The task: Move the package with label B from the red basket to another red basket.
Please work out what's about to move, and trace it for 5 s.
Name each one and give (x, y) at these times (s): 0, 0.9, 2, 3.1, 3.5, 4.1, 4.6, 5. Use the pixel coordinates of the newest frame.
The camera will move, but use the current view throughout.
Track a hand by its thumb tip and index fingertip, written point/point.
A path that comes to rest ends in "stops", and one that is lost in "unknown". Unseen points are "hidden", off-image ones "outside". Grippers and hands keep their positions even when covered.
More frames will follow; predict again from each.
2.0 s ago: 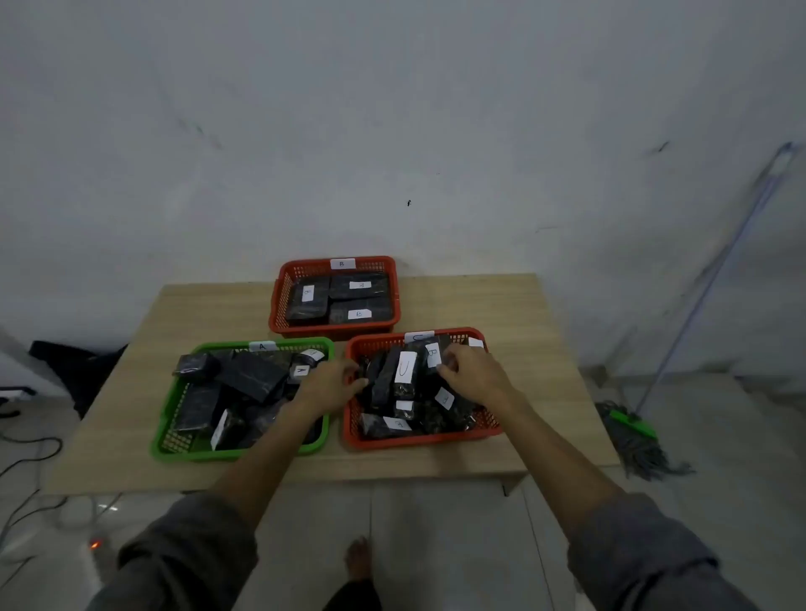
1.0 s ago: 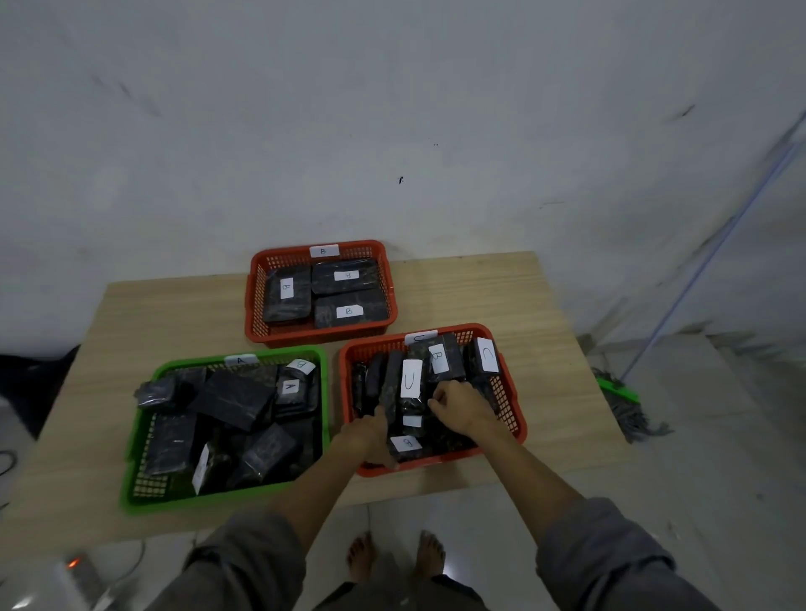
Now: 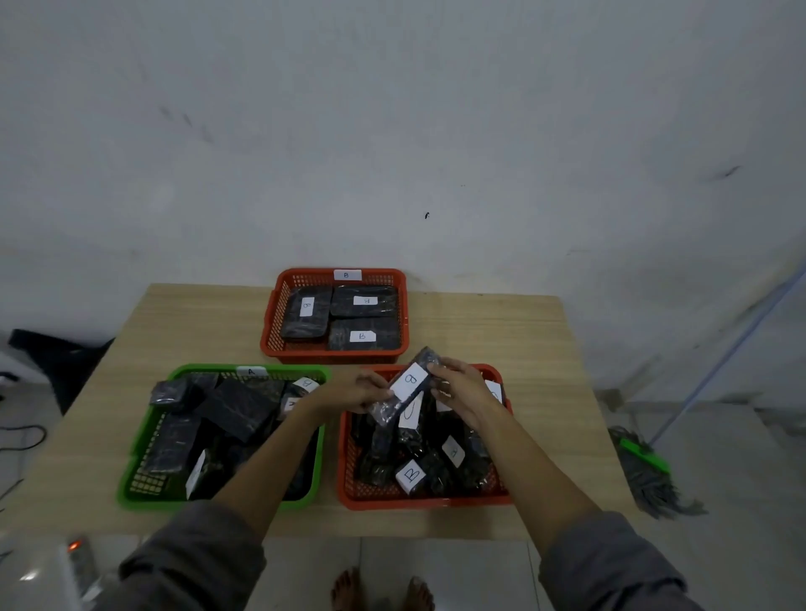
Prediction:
slim black package labeled B: (407, 385) (357, 313) (361, 283) stops
square black package labeled B: (441, 395) (441, 395) (441, 395) (441, 395) (444, 395) (436, 395) (461, 390) (461, 353)
left hand: (396, 392)/(391, 389) (331, 299)/(329, 303) (346, 287)/(345, 280) (395, 345)/(392, 336) (424, 390)/(423, 382) (414, 401)/(407, 382) (414, 406)/(408, 394) (425, 350)/(412, 345)
right hand: (427, 369)/(434, 363) (375, 331)/(376, 314) (373, 300)/(377, 282) (431, 338)/(430, 333) (461, 391)/(463, 388) (442, 399)/(453, 400) (455, 383)/(467, 389) (476, 345)/(479, 341)

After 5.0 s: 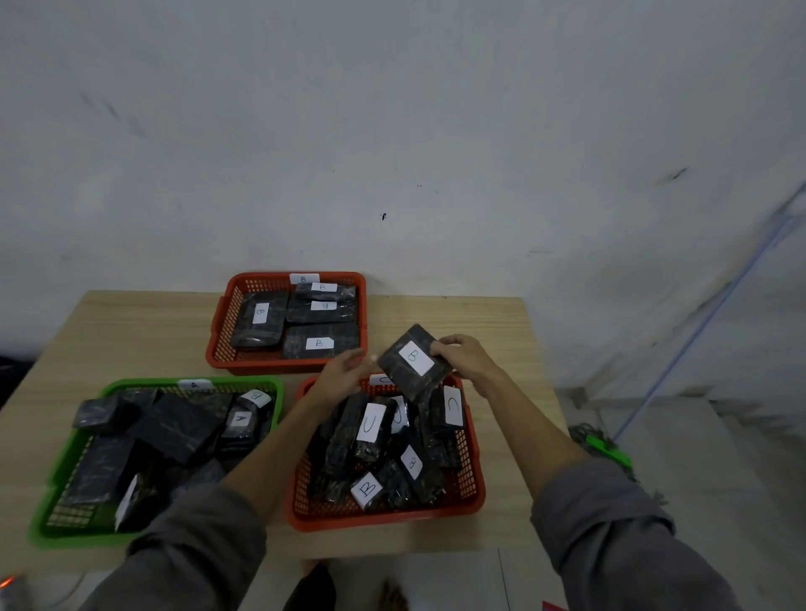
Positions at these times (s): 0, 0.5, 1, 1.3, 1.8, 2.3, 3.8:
square black package labeled B: (416, 360) (371, 326) (299, 329) (274, 312) (254, 297) stops
left hand: (378, 359)/(367, 353) (350, 340)/(352, 341) (279, 339)/(276, 341) (251, 321)/(251, 326) (233, 309)/(215, 289) (236, 312)/(227, 288) (348, 413)/(341, 397)
right hand: (431, 351)/(436, 347) (403, 322)/(409, 320) (313, 343)/(318, 330) (284, 323)/(298, 313) (261, 304)/(277, 298) (263, 312)/(281, 285) (376, 383)/(373, 378)

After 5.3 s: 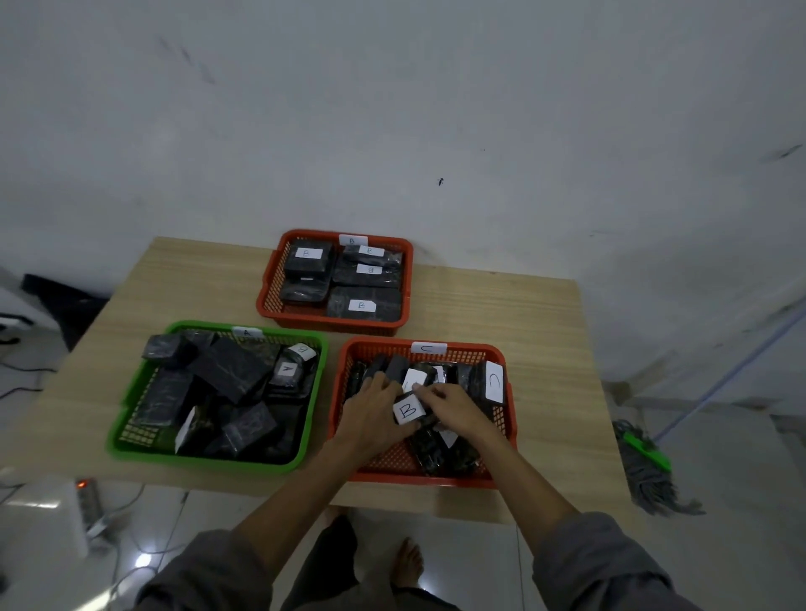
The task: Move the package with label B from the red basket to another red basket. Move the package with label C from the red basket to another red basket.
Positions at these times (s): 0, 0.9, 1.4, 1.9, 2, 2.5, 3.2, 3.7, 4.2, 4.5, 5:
small black cube package labeled B: (408, 409) (334, 312) (344, 272) (340, 264) stops
long flat black package labeled B: (450, 438) (450, 438) (450, 438) (450, 438) (450, 438) (450, 438) (450, 438) (447, 432) (455, 380) (444, 357) (392, 311)
left hand: (421, 419)/(398, 395) (328, 325)/(327, 296) (318, 281)/(318, 265) (327, 266)/(328, 247) (329, 268)/(330, 249) (339, 270)/(339, 252) (398, 356)/(402, 347) (423, 392)/(422, 383) (427, 371)/(428, 354) (418, 355)/(427, 358) (382, 321)/(386, 327)
right hand: (413, 385)/(414, 404) (335, 326)/(336, 301) (343, 277)/(347, 258) (339, 268)/(347, 252) (337, 269)/(346, 253) (358, 274)/(362, 262) (421, 342)/(418, 343) (452, 437)/(463, 406) (463, 375)/(469, 366) (449, 342)/(466, 324) (397, 314)/(403, 311)

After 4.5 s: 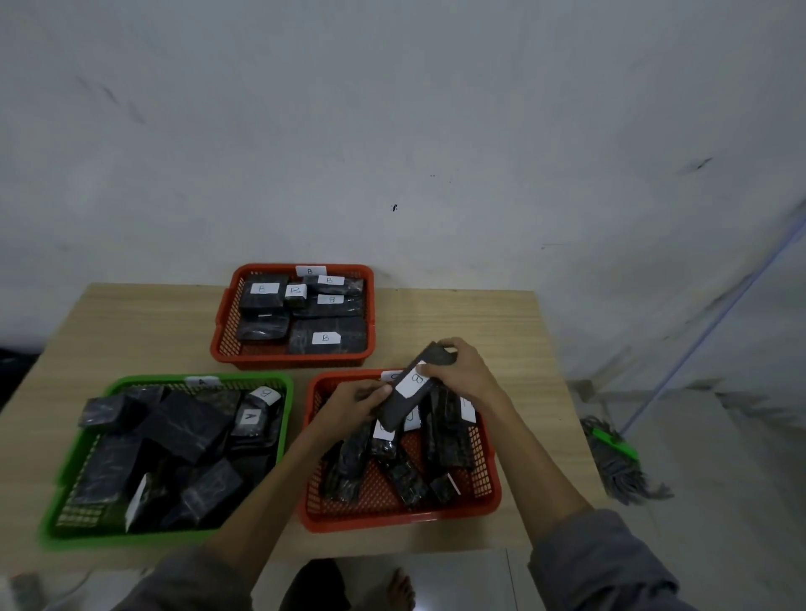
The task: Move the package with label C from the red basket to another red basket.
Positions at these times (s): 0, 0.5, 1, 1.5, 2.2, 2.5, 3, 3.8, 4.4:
long flat black package labeled B: (414, 384) (357, 341) (349, 317) (358, 321) stops
thick oblong black package labeled B: (355, 448) (355, 448) (355, 448) (355, 448) (365, 421) (361, 424) (371, 411) (345, 364) (323, 313)
left hand: (388, 388)/(397, 390) (348, 355)/(353, 360) (339, 317)/(337, 325) (343, 320)/(339, 324) (376, 425)/(358, 404) (358, 438)/(353, 418) (363, 431)/(358, 408) (332, 374)/(332, 371) (314, 325)/(311, 322)
right hand: (418, 371)/(433, 350) (363, 346)/(369, 342) (377, 323)/(374, 322) (387, 329)/(381, 328) (412, 414)/(408, 414) (410, 432)/(405, 429) (384, 421)/(389, 412) (348, 374)/(355, 362) (327, 321)/(334, 314)

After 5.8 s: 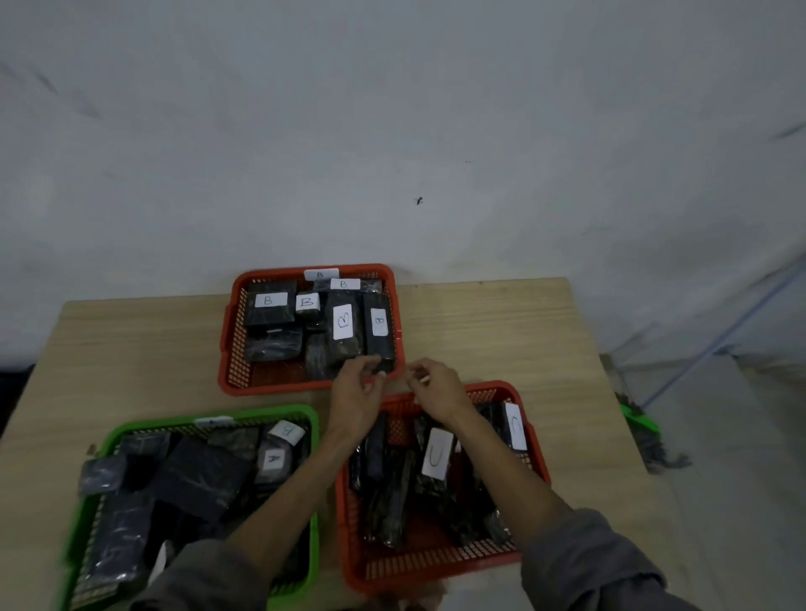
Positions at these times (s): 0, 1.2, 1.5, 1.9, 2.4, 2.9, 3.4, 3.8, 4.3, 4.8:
shiny black package labeled C: (437, 456) (478, 462) (481, 457) (478, 455) (459, 457) (464, 467) (466, 455) (463, 459) (461, 458) (468, 459)
small black package labeled C: hidden (428, 439) (428, 440) (421, 440) (403, 430) (413, 433) hidden hidden hidden (400, 435)
thin black package labeled B: hidden hidden hidden hidden hidden hidden (442, 412) (442, 413) (444, 407) (418, 412)
left hand: (381, 373)/(382, 361) (453, 496)/(455, 468) (433, 444)/(418, 435) (424, 442)/(413, 428) (400, 429)/(395, 417) (413, 428)/(407, 421) (431, 431)/(432, 403) (425, 427)/(430, 408) (418, 416)/(423, 402) (380, 447)/(383, 425)
right hand: (412, 378)/(409, 373) (465, 482)/(481, 455) (470, 478)/(492, 442) (468, 477)/(490, 443) (444, 475)/(472, 442) (439, 483)/(477, 439) (459, 448)/(469, 433) (451, 468)/(469, 431) (449, 473)/(471, 427) (427, 411)/(415, 433)

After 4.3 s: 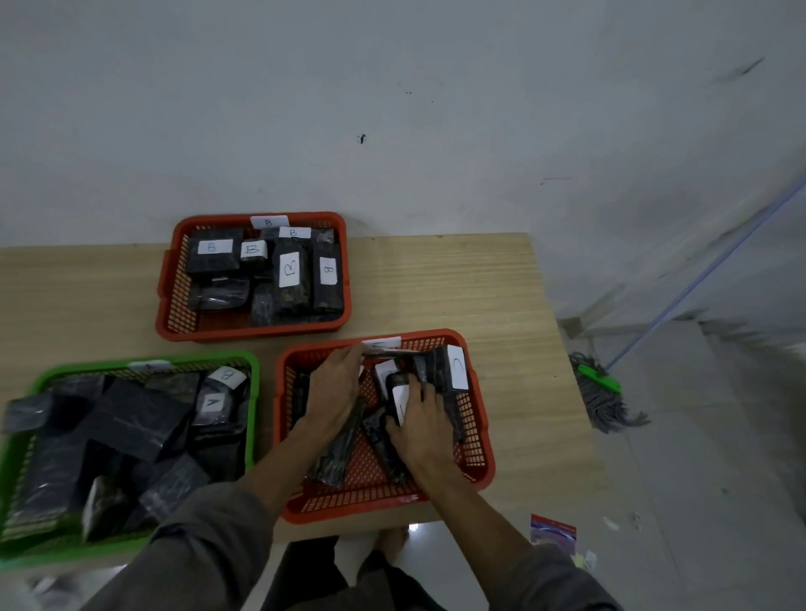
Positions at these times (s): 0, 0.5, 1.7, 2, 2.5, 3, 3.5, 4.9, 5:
thin black package labeled B: (388, 353) (358, 355) (314, 272) (329, 270) stops
long black package labeled C: (455, 369) (455, 369) (455, 369) (455, 369) (455, 369) (455, 369) (455, 369) (436, 369) (435, 382)
left hand: (359, 361)/(366, 347) (316, 388)/(319, 367) (305, 280)/(305, 286) (325, 272)/(322, 282) (330, 265)/(324, 260) (397, 367)/(401, 361) (393, 392)/(386, 368) (405, 365)/(405, 352) (410, 381)/(412, 371)
right hand: (389, 416)/(414, 373) (366, 354)/(355, 376) (337, 295)/(329, 302) (361, 312)/(358, 314) (373, 321)/(371, 321) (438, 402)/(441, 399) (413, 434)/(450, 394) (455, 381)/(456, 385) (449, 395)/(451, 402)

